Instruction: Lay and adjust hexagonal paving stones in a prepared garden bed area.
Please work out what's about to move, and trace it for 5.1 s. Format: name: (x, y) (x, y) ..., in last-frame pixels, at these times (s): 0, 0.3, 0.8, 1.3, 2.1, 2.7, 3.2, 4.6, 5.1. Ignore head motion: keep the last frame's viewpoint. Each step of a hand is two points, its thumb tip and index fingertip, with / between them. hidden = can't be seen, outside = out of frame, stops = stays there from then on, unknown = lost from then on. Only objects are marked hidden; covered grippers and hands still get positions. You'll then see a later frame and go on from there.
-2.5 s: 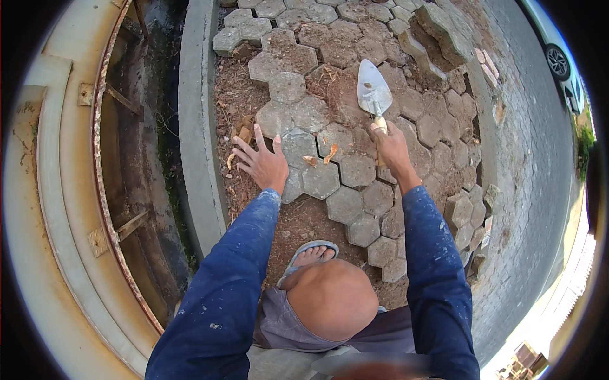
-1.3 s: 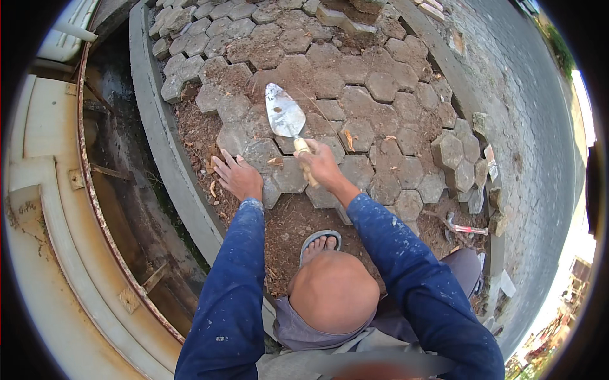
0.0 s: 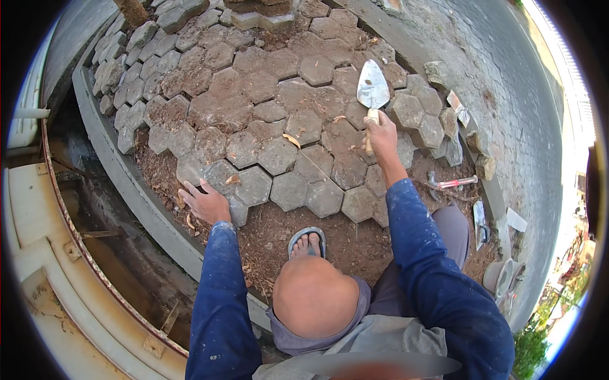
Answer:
pointed steel trowel with wooden handle: (373, 92) (357, 120) (347, 116) (268, 130) (185, 100) (200, 66) (182, 82) (260, 64) (378, 75)
left hand: (201, 180)/(185, 182) (211, 176)/(192, 172) (287, 172)/(268, 156) (265, 168)/(255, 154) (240, 166)/(216, 159) (243, 167)/(217, 159) unknown
right hand: (361, 117)/(361, 114) (358, 155)/(361, 146) (342, 160)/(348, 145) (295, 156)/(293, 139) (202, 123)/(205, 115) (217, 70)/(220, 64) (219, 76)/(203, 77) (272, 91)/(273, 87) (368, 102)/(374, 100)

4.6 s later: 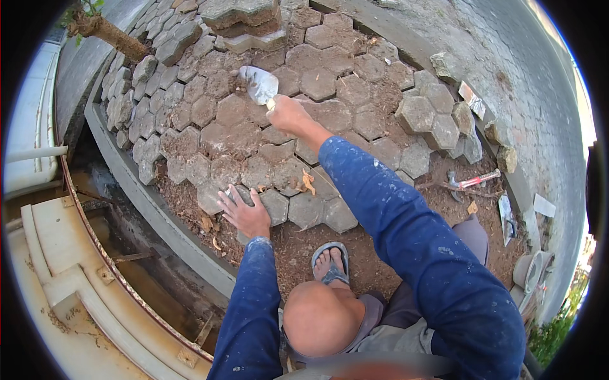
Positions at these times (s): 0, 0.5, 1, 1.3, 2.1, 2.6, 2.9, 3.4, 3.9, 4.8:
pointed steel trowel with wooden handle: (261, 87) (382, 79) (385, 95) (341, 183) (490, 373) outside outside outside outside outside
right hand: (276, 113)/(277, 107) (376, 109)/(382, 105) (375, 137)/(385, 120) (386, 217)/(373, 197) outside outside outside outside outside outside

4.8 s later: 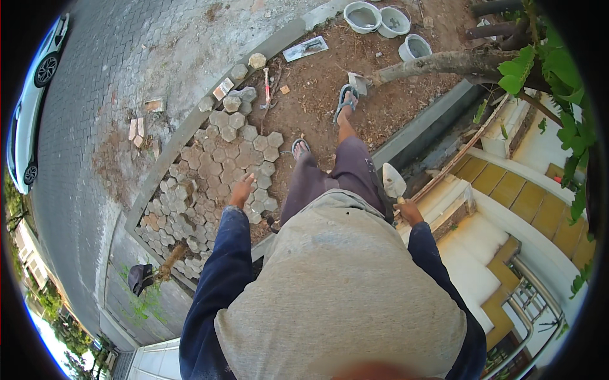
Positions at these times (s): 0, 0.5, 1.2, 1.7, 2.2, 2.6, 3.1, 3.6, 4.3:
pointed steel trowel with wooden handle: (394, 183) (397, 138) (355, 47) (333, 57) (331, 106) (302, 124) (287, 140) (279, 149) (304, 140)
left hand: (253, 174)/(250, 172) (256, 186)/(254, 187) (344, 194)/(343, 196) (389, 169)/(387, 169) (404, 145)/(399, 149) (393, 137)/(389, 145) (396, 131)/(391, 135) stops
right hand: (394, 205)/(398, 206) (402, 163)/(407, 165) (378, 50)/(380, 46) (354, 52)/(353, 46) (349, 93)/(342, 88) (316, 109)/(312, 109) (301, 126)/(298, 128) (295, 134)/(292, 136) (311, 125)/(307, 127)

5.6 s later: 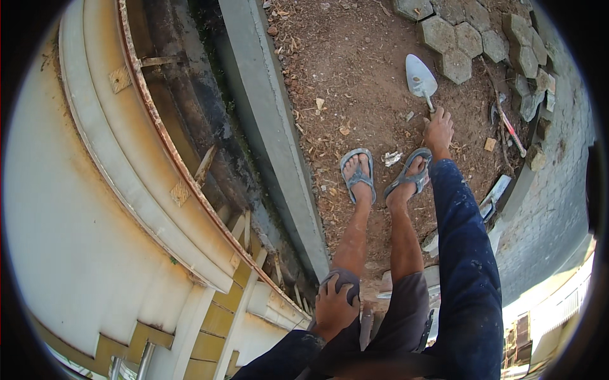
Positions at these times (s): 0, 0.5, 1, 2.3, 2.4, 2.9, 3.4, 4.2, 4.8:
pointed steel trowel with wooden handle: (422, 81) (386, 89) (412, 114) (387, 94) (383, 106) (408, 79) (359, 79) (404, 126) (426, 155)
left hand: (354, 298)/(349, 285) (353, 298)/(348, 286) (350, 297)/(348, 286) (357, 200)/(347, 170) (360, 148)/(344, 120) (368, 126)/(363, 97) (346, 131)/(329, 108) (361, 136)/(350, 108) (354, 137)/(346, 106)
right hand: (427, 119)/(436, 111) (402, 121)/(407, 113) (405, 144)/(413, 140) (404, 131)/(408, 128) (407, 135)/(412, 130) (420, 107)/(418, 110) (381, 101)/(383, 106) (423, 151)/(425, 148) (492, 117)/(509, 112)

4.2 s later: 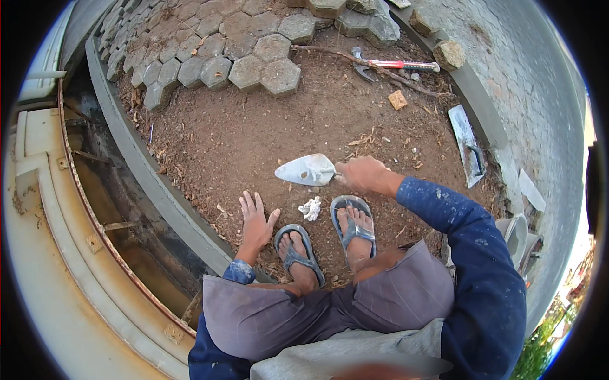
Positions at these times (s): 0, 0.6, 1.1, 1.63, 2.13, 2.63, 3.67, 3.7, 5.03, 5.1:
pointed steel trowel with wooden handle: (312, 171) (360, 178) (360, 178) (360, 178) (360, 178) (360, 171) (412, 139) (409, 147) (397, 123) (399, 125)
red-handled claw hammer: (391, 65) (394, 65) (416, 121) (475, 227) (479, 236) hidden hidden hidden (477, 227) (477, 227)
thin wooden stick: (375, 67) (375, 67) (426, 121) (491, 207) (477, 209) stops
right hand: (339, 176)/(345, 172) (377, 79)/(383, 56) (417, 134)/(424, 136) (474, 224)/(478, 227) (480, 224)/(488, 226) (405, 184)/(409, 172) (443, 170)/(441, 159) (444, 172)/(442, 160) (398, 164)/(405, 155) (402, 167)/(408, 158)

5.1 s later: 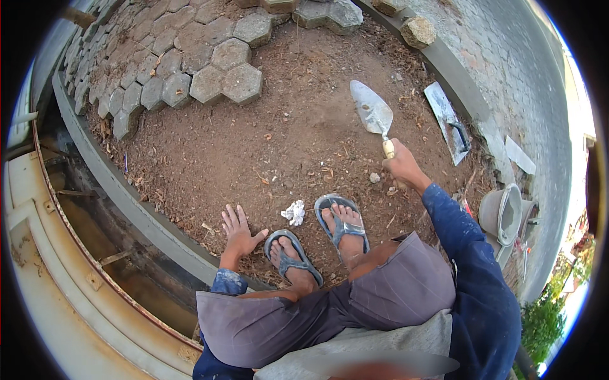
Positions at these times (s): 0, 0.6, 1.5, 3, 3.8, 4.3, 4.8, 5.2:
pointed steel trowel with wooden handle: (374, 112) (356, 105) (369, 81) (310, 110) (362, 149) (368, 164) (271, 143) (229, 171)
right hand: (383, 155)/(388, 145) (355, 149)/(360, 140) (368, 126)/(376, 115) (339, 129)/(346, 135) (380, 177)/(387, 183) (374, 203)/(382, 201) (314, 168)/(318, 156) (274, 179)/(268, 172)

